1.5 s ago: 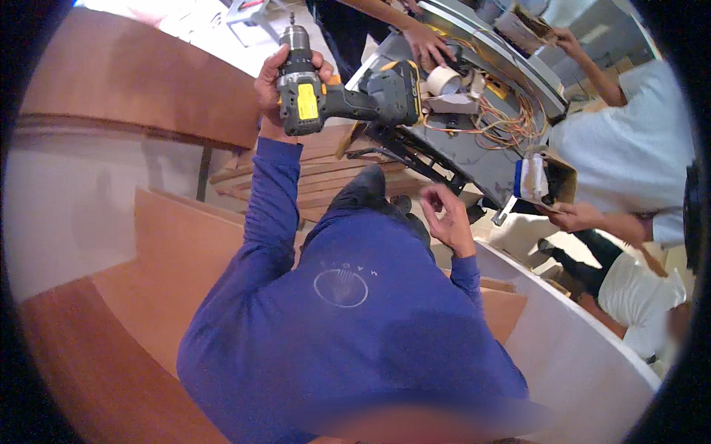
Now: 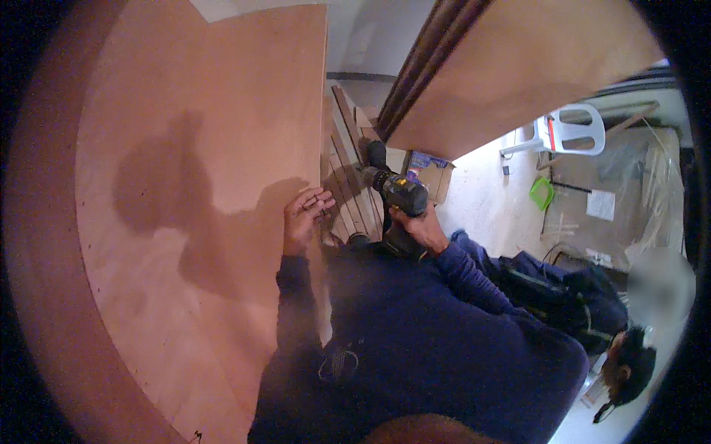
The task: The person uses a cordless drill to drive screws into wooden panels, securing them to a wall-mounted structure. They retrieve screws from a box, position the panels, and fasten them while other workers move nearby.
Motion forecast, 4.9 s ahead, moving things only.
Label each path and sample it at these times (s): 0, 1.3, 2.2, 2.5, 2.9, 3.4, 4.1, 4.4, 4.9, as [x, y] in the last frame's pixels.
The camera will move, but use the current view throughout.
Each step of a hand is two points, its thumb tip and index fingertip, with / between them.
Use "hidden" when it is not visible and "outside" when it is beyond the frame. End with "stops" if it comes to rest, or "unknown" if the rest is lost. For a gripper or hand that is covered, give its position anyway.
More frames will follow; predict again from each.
grey and yellow cordless drill: [404, 202] [408, 94] [407, 92] [408, 90] [412, 92] [412, 87] [430, 103] stops
small black screw: hidden [381, 86] [362, 56] [361, 58] [369, 60] [378, 56] [399, 75] [394, 74] [392, 72]
left hand: [320, 200]/[321, 191] [387, 87]/[385, 86] [359, 54]/[361, 51] [359, 56]/[360, 53] [366, 57]/[368, 55] [375, 53]/[377, 53] [398, 75]/[404, 73] [392, 73]/[400, 72] [391, 72]/[396, 69]
right hand: [392, 211]/[394, 198] [400, 98]/[399, 91] [400, 98]/[397, 90] [402, 98]/[398, 89] [404, 101]/[399, 92] [404, 96]/[402, 86] [423, 110]/[420, 103] stops

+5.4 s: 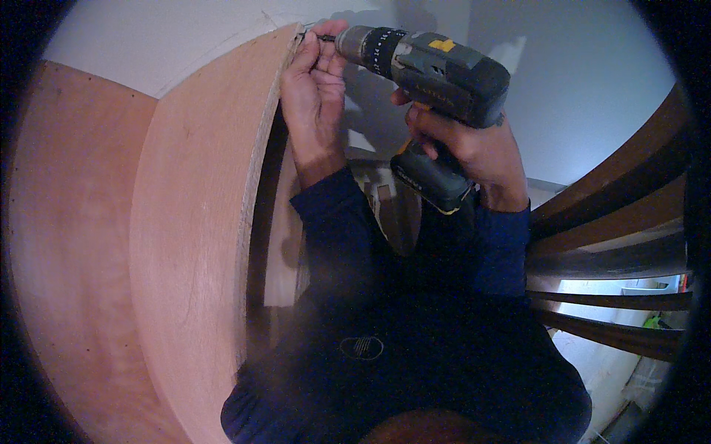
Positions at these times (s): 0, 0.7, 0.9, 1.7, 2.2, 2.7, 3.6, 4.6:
grey and yellow cordless drill: [440, 89] [444, 92] [438, 89] [437, 84] [435, 79] [432, 74] [432, 74] [425, 70]
left hand: [311, 36]/[330, 25] [312, 33]/[338, 24] [305, 36]/[326, 25] [309, 36]/[326, 28] [306, 33]/[323, 24] [309, 31]/[325, 22] [304, 33]/[334, 22] [313, 24]/[340, 11]
right hand: [412, 120]/[404, 86] [412, 119]/[405, 89] [405, 115]/[400, 84] [409, 113]/[402, 90] [404, 106]/[402, 96] [401, 102]/[401, 91] [401, 97]/[398, 87] [397, 94]/[393, 82]

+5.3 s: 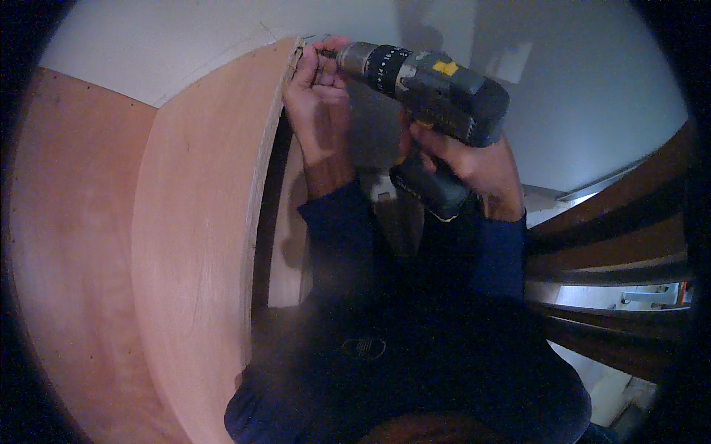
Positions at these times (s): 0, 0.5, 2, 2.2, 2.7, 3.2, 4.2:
left hand: [307, 48]/[329, 43] [260, 87]/[284, 84] [269, 84]/[287, 100] [266, 84]/[285, 101] [280, 78]/[299, 97] [290, 72]/[307, 91] [297, 72]/[316, 90]
right hand: [411, 131]/[408, 114] [411, 126]/[405, 109] [409, 130]/[406, 120] [407, 127]/[403, 118] [420, 129]/[416, 112] [427, 132]/[426, 105] [419, 124]/[416, 89]

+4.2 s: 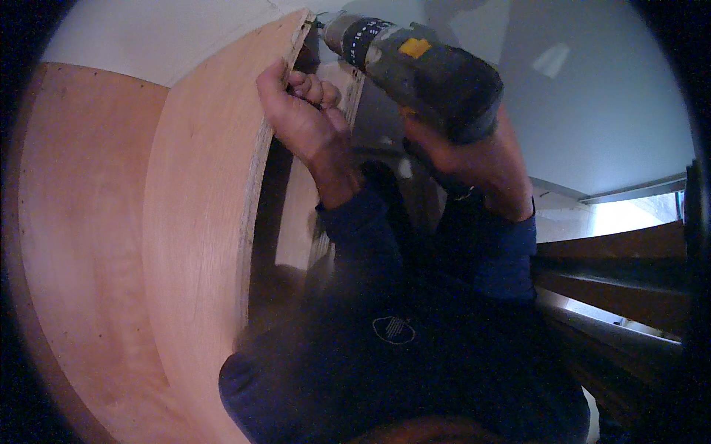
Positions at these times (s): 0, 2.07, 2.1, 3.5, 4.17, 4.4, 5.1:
grey and yellow cordless drill: [429, 87] [437, 89] [436, 89] outside [149, 189] [129, 257] [127, 381]
left hand: [268, 63]/[290, 81] [294, 38]/[295, 27] [296, 41]/[297, 29] outside unknown
right hand: [402, 123]/[400, 79] [417, 106]/[419, 77] [417, 109]/[419, 79] [331, 30]/[369, 41] [216, 216]/[218, 179] [185, 282]/[183, 252] [156, 392]/[157, 371]

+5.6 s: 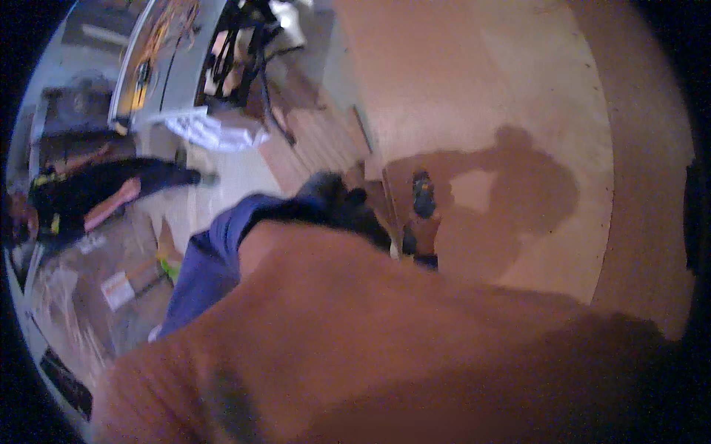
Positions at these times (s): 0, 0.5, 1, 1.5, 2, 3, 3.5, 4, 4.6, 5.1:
grey and yellow cordless drill: [422, 202] [406, 163] [399, 81] outside stops
left hand: [402, 435]/[481, 437] [393, 75]/[422, 59] [228, 39]/[231, 36] [258, 26]/[261, 30] [266, 19]/[269, 28] [294, 62]/[297, 69] [278, 81]/[282, 85] [272, 49]/[277, 55] [261, 48]/[265, 60] [274, 87]/[276, 90]
right hand: [410, 209]/[416, 206] [395, 176]/[404, 166] [395, 101]/[408, 90] outside outside outside outside outside outside outside

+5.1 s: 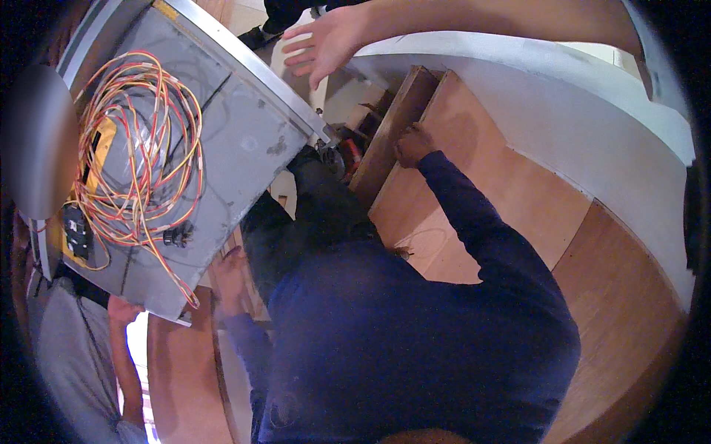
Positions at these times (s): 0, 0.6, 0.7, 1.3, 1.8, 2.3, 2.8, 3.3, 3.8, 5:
grey and yellow table saw on a stand: [172, 150] [144, 174] [142, 169] [143, 178] [146, 168] [150, 141] [144, 206] [145, 194] stops
left hand: [240, 257]/[238, 250] [228, 272]/[227, 267] [211, 299]/[215, 293] [165, 297]/[166, 292] [161, 296]/[156, 293] [162, 280]/[170, 277] [215, 299]/[206, 294] [330, 298]/[335, 296] [309, 266]/[322, 258] [279, 348]/[276, 339]
right hand: [398, 151]/[406, 151] [360, 87]/[343, 89] [342, 80]/[328, 86] [324, 79]/[318, 89] [285, 56]/[293, 70] [289, 42]/[297, 31] [243, 142]/[244, 125] [268, 206]/[273, 200] [331, 118]/[341, 120] [304, 305]/[304, 295]

